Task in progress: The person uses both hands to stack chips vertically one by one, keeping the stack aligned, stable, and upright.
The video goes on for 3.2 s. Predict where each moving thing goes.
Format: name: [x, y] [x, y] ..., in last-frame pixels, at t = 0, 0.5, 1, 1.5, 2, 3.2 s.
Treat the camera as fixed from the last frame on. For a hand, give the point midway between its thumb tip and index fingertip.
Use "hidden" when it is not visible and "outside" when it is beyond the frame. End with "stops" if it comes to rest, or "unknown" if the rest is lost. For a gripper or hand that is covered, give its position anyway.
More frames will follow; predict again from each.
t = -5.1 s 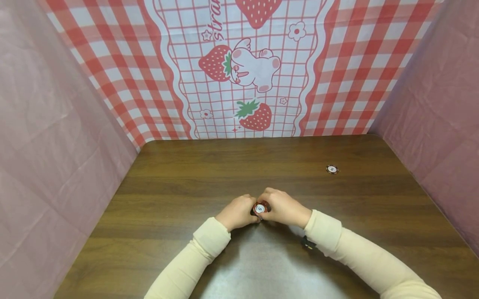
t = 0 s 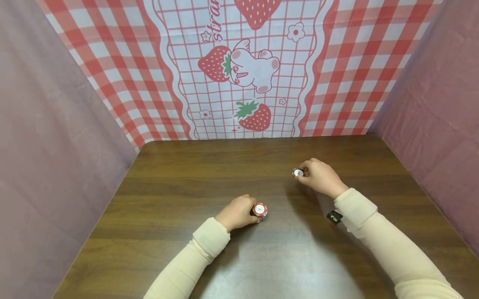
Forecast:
black and white poker chip: [298, 173] [282, 184] [269, 200] [262, 207] [260, 208] hidden
right hand: [302, 174] [286, 185] [273, 201] [266, 208] [263, 208] unknown

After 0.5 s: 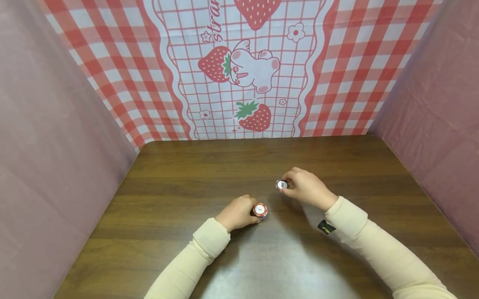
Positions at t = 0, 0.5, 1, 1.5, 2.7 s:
black and white poker chip: [282, 184] [269, 200] [262, 208] [261, 209] hidden
right hand: [286, 186] [273, 201] [266, 208] [264, 209] unknown

